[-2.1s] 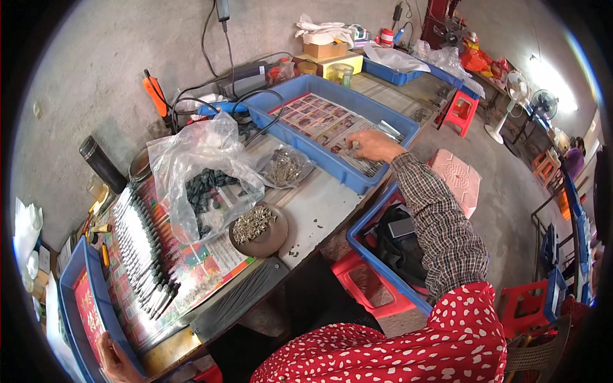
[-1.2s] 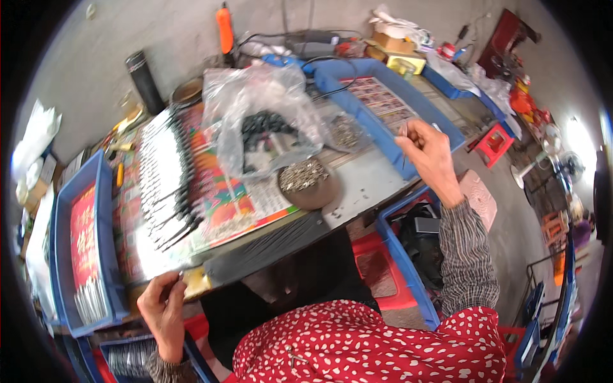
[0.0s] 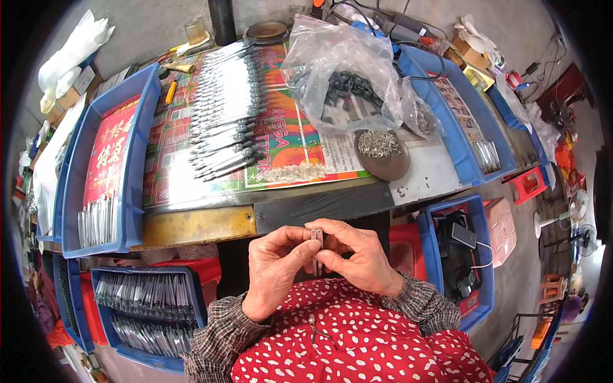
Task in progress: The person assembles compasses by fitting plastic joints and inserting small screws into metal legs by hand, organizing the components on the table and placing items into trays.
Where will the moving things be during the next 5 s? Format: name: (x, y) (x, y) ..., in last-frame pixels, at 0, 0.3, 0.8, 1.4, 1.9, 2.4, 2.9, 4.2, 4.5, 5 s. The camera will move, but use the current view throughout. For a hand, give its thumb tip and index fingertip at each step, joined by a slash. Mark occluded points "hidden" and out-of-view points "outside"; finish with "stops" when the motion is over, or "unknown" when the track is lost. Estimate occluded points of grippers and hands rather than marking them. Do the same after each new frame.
silver metal compass leg: (314, 249) (314, 247) (312, 266) (324, 234) (321, 236) (303, 232) (305, 231) (315, 248) stops
silver metal compass leg: (319, 249) (319, 247) (315, 269) (327, 238) (323, 239) (305, 236) (307, 234) (316, 251) stops
dark gray plastic compass joint: hidden hidden hidden hidden hidden hidden hidden (341, 230) (339, 235) (330, 242)
left hand: (314, 242)/(315, 239) (314, 242)/(316, 238) (319, 257)/(319, 254) (330, 243)/(326, 228) (325, 242)/(325, 230) (305, 240)/(305, 225) (307, 240)/(306, 225) (315, 255)/(317, 240) stops
right hand: (319, 255)/(308, 221) (318, 254)/(309, 218) (328, 254)/(320, 239) (337, 237)/(333, 223) (356, 201)/(352, 192) (365, 105)/(366, 103) (347, 105)/(355, 105) (345, 232)/(343, 219) (344, 236)/(340, 225) (333, 243)/(329, 234)

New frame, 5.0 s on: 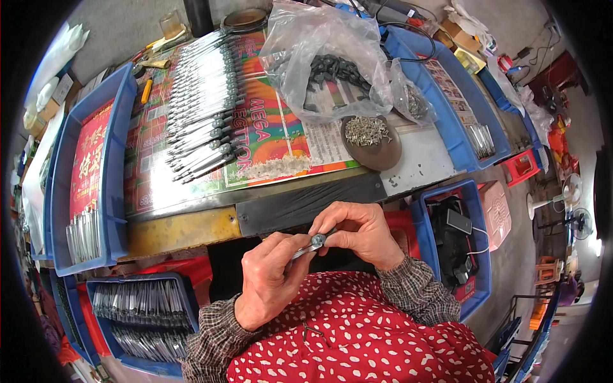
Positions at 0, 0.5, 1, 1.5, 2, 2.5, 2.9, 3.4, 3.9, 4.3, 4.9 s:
silver metal compass leg: (302, 250) (299, 253) (300, 253) (295, 244) (290, 235) (290, 235) (292, 239) (294, 242) (296, 245) hidden hidden
silver metal compass leg: (304, 252) (301, 255) (300, 255) (296, 246) (290, 237) (291, 237) (293, 241) (295, 244) (297, 247) hidden hidden
dark gray plastic compass joint: (320, 239) (316, 243) (315, 244) (311, 236) (306, 226) (305, 226) (308, 230) (309, 234) (310, 237) stops
small metal screw: hidden hidden hidden hidden hidden hidden (372, 166) (359, 189) (320, 229) hidden hidden
left hand: (304, 255)/(309, 239) (307, 254)/(306, 240) (306, 254)/(305, 240) (302, 244)/(300, 231) (296, 237)/(294, 224) (296, 240)/(293, 224) (297, 238)/(296, 227) (301, 243)/(299, 231) (301, 247)/(299, 233) stops
right hand: (323, 240)/(318, 232) (321, 244)/(313, 234) (319, 245)/(312, 235) (344, 214)/(342, 203) (374, 163)/(382, 146) (366, 168)/(378, 150) (373, 175)/(377, 162) (362, 190)/(369, 184) (323, 233)/(329, 223) (316, 238)/(318, 230) (315, 242)/(313, 231)

